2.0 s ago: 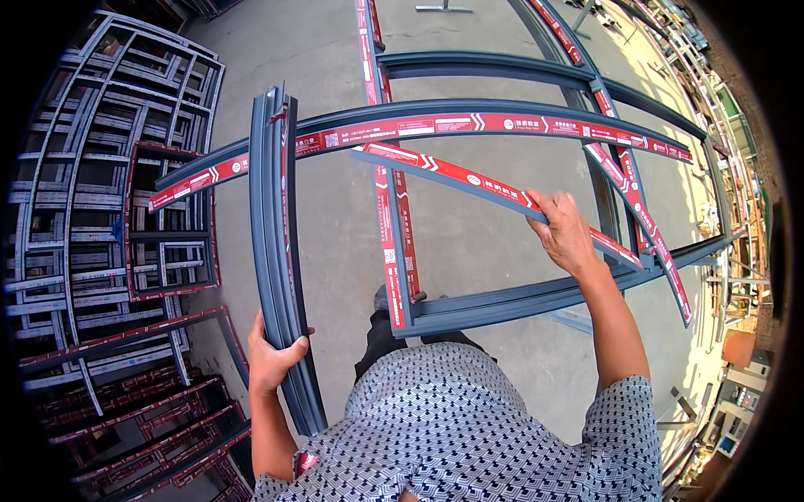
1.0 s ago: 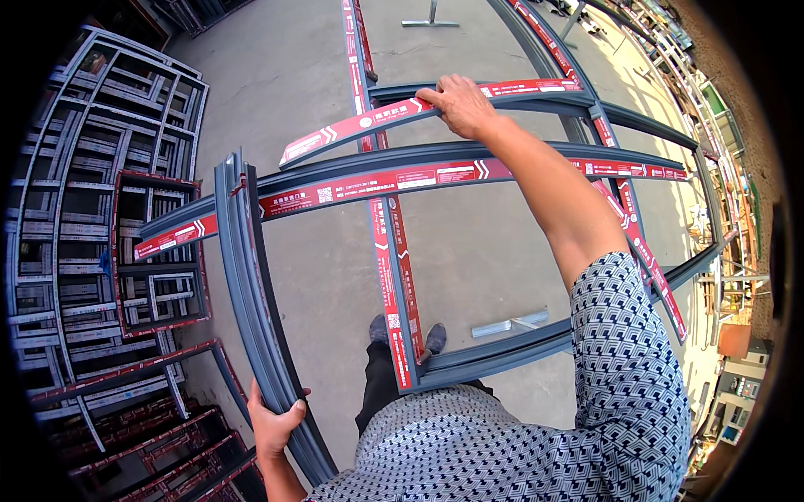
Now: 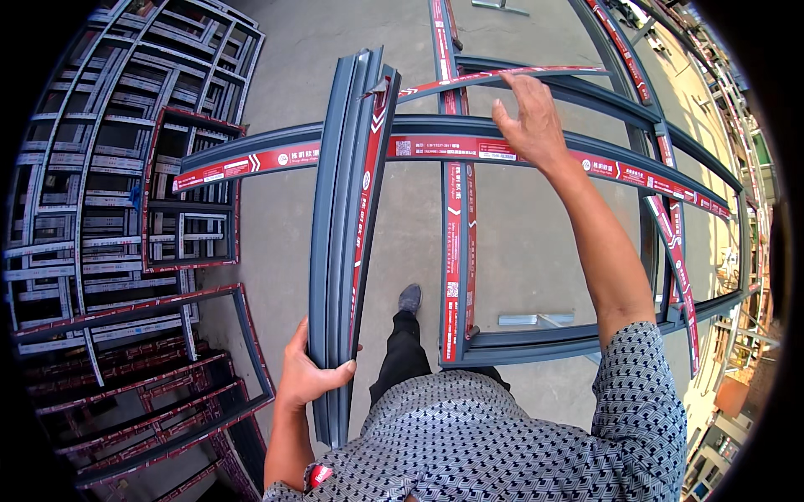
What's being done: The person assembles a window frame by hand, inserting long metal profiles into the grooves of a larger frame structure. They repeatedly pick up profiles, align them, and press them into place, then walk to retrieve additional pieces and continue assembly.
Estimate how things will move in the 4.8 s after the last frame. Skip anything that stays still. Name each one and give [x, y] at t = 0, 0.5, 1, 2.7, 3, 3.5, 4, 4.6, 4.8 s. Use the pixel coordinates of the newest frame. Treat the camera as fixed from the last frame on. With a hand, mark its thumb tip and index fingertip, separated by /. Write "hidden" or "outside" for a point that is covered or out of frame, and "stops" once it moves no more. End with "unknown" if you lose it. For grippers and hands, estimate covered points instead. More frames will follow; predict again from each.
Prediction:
gray red-taped profile with corner bracket: [364, 226] [465, 244] [532, 284] [559, 336] [559, 328] [562, 326] [562, 327] [563, 322] [558, 326]
slim gray profile with red label tape: [329, 251] [413, 248] [452, 258] [293, 274] [296, 280] [301, 262] [307, 239] [311, 239] [318, 249]
left hand: [354, 360]/[334, 314] [402, 362]/[390, 300] [420, 359]/[415, 301] [329, 339]/[308, 308] [334, 339]/[312, 309] [336, 335]/[319, 309] [333, 326]/[313, 297] [339, 328]/[321, 299] [339, 329]/[319, 295]
right hand: [498, 103]/[505, 73] [432, 297]/[426, 283] [519, 293]/[499, 278] [551, 353]/[553, 321] [554, 342]/[559, 315] [547, 335]/[550, 317] [541, 334]/[545, 317] [545, 328]/[545, 316] [549, 328]/[550, 316]

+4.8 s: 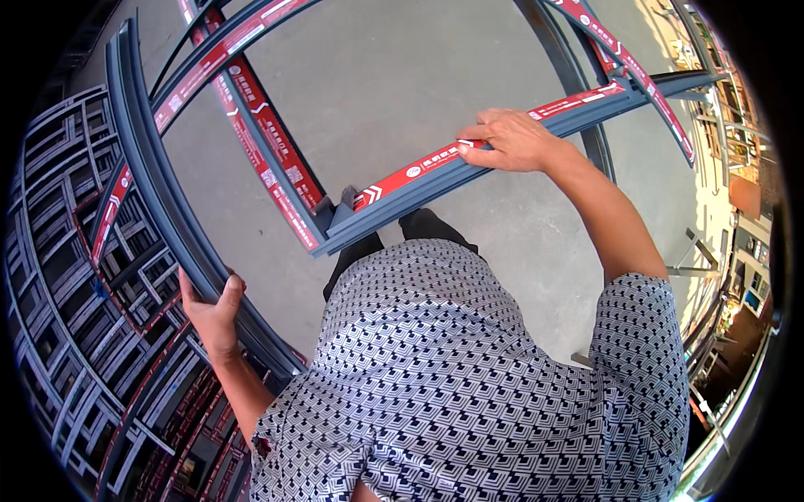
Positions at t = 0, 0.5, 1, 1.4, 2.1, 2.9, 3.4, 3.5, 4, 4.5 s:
gray red-taped profile with corner bracket: [477, 148] [470, 147] [456, 109] outside outside outside outside outside outside outside
slim gray profile with red label tape: [173, 226] [201, 243] [182, 226] [168, 248] [181, 274] [175, 267] [185, 270] [183, 269] [187, 245] [248, 190]
left hand: [231, 279]/[204, 261] [254, 283]/[222, 259] [250, 288]/[216, 264] [241, 304]/[212, 284] [248, 325]/[221, 312] [248, 319]/[224, 310] [258, 320]/[233, 312] [259, 320]/[234, 311] [264, 311]/[234, 294] [313, 289]/[267, 256]
right hand: [462, 153]/[466, 142] [467, 149]/[475, 138] [446, 113]/[456, 94] outside outside outside outside outside outside [254, 196]/[269, 200]

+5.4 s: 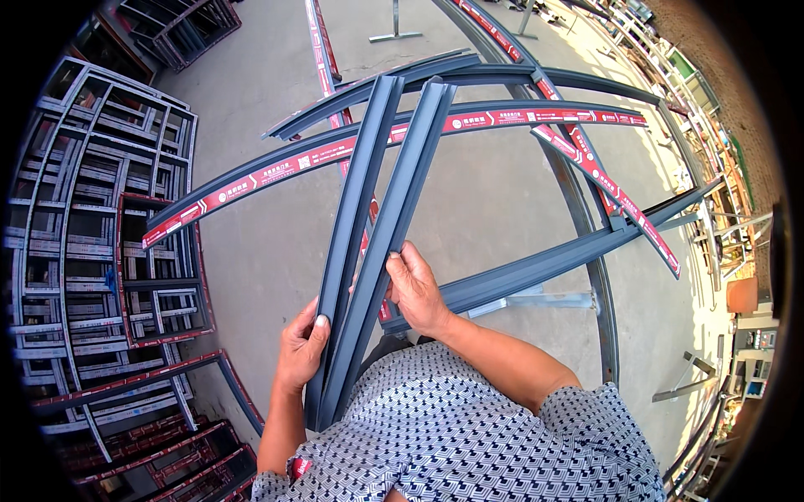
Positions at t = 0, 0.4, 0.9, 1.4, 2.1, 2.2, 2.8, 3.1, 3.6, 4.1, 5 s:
gray grooved profile with red label tape: [389, 245] [379, 248] [397, 261] [492, 198] [470, 228] [483, 258] [504, 272] [498, 272] [513, 271] [501, 273] [500, 273]
slim gray profile with red label tape: [344, 245] [333, 256] [351, 267] [301, 276] [279, 344] [280, 351] [295, 352] [299, 356] [292, 353] [296, 347] [309, 361]
left hand: [326, 319]/[323, 294] [315, 326]/[316, 300] [357, 351]/[334, 310] [325, 340]/[298, 310] [310, 369]/[284, 354] [312, 374]/[288, 361] [325, 377]/[307, 364] [330, 380]/[307, 367] [323, 384]/[304, 373] [326, 376]/[304, 363] [332, 379]/[308, 370]
right hand: [393, 250]/[377, 252] [386, 250]/[372, 250] [392, 255]/[392, 252] [504, 145]/[480, 135] [497, 245]/[486, 214] [503, 270]/[494, 244] [519, 276]/[513, 256] [520, 274]/[515, 255] [510, 277]/[509, 262] [513, 276]/[512, 261] [520, 269]/[517, 257]

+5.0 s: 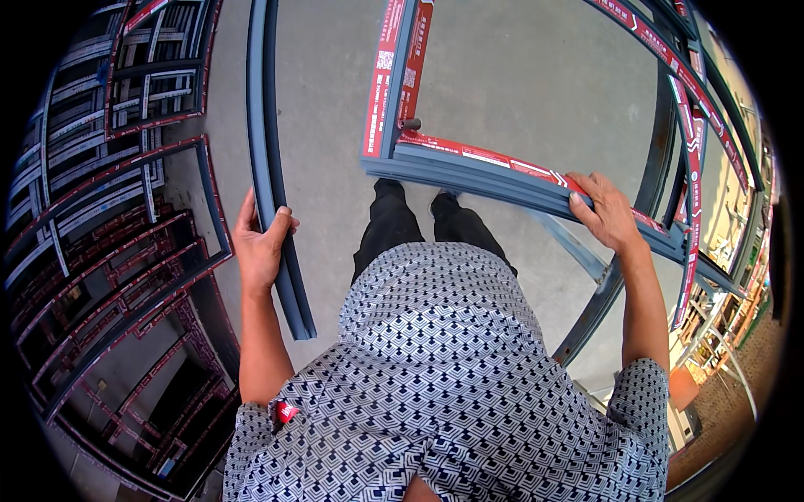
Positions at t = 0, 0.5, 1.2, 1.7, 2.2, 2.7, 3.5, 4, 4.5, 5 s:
gray grooved profile with red label tape: [546, 182] [550, 182] [563, 190] [556, 184] [572, 188] stops
gray red-taped profile with pointed end bracket: hidden hidden hidden hidden hidden [551, 88] [746, 152] [579, 163] [576, 175] [580, 169]
slim gray profile with red label tape: [268, 176] [245, 153] [266, 100] [321, 103] [427, 59] [478, 62] [266, 55] [192, 118] [236, 139] [290, 87]
left hand: [286, 207]/[264, 186] [271, 202]/[254, 179] [294, 174]/[275, 147] [339, 180]/[317, 137] [393, 169]/[394, 106] [402, 160]/[419, 98] [273, 116]/[272, 86] [217, 155]/[209, 136] [260, 175]/[252, 151] [304, 174]/[287, 133]
right hand: [572, 196]/[573, 179] [561, 189]/[564, 180] [554, 183]/[552, 183] [560, 184]/[560, 181] [553, 157]/[554, 140] [521, 78]/[478, 81] unknown

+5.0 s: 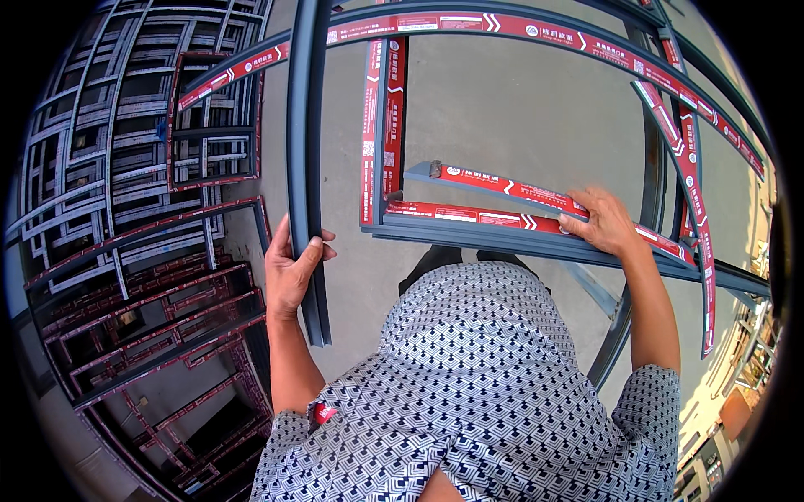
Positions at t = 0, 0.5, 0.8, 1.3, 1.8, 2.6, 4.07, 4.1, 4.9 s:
gray red-taped profile with pointed end bracket: [563, 207] [600, 241] [618, 309] [609, 338] [613, 320] [702, 227] [640, 287] [640, 288] [592, 282]
slim gray profile with red label tape: [305, 176] [478, 130] [557, 194] [559, 220] [549, 217] [528, 108] [509, 204] [509, 204] [547, 224]
left hand: [319, 239]/[307, 209] [403, 212]/[405, 174] [478, 222]/[478, 190] [525, 231]/[527, 202] [525, 227]/[530, 198] [578, 87]/[554, 91] [519, 231]/[518, 188] [519, 231]/[515, 191] [503, 232]/[501, 211]
right hand: [559, 220]/[572, 199] [588, 258]/[608, 234] [609, 327]/[631, 314] [609, 358]/[621, 345] [616, 346]/[627, 333] [670, 245]/[671, 253] [647, 294]/[651, 266] [648, 294]/[651, 266] [607, 298]/[618, 276]

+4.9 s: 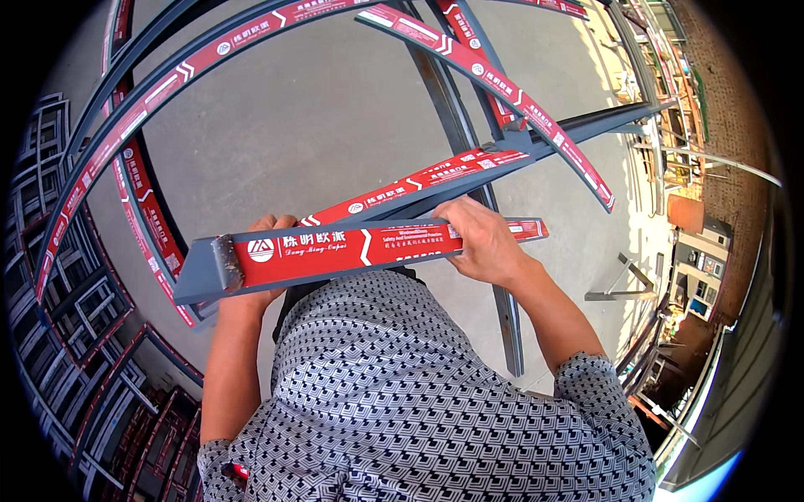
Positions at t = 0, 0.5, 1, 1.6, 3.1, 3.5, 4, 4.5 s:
gray red-taped profile with pointed end bracket: [421, 240] [421, 238] [421, 237] [414, 210] [405, 210] [403, 207] [406, 207] [413, 225]
slim gray profile with red label tape: [345, 213] [357, 203] [349, 201] [329, 213] [380, 186] [384, 186] [391, 185] [374, 174]
left hand: [306, 251]/[294, 231] [315, 238]/[303, 223] [307, 237]/[298, 223] [336, 227]/[304, 221] [322, 235]/[287, 234] [326, 244]/[285, 239] [327, 267]/[292, 233] [306, 251]/[279, 230]
right hand: [449, 242]/[445, 217] [439, 245]/[445, 227] [432, 244]/[444, 228] [442, 235]/[441, 217] [426, 227]/[434, 205] [423, 225]/[430, 201] [433, 222]/[439, 199] [428, 226]/[434, 203]

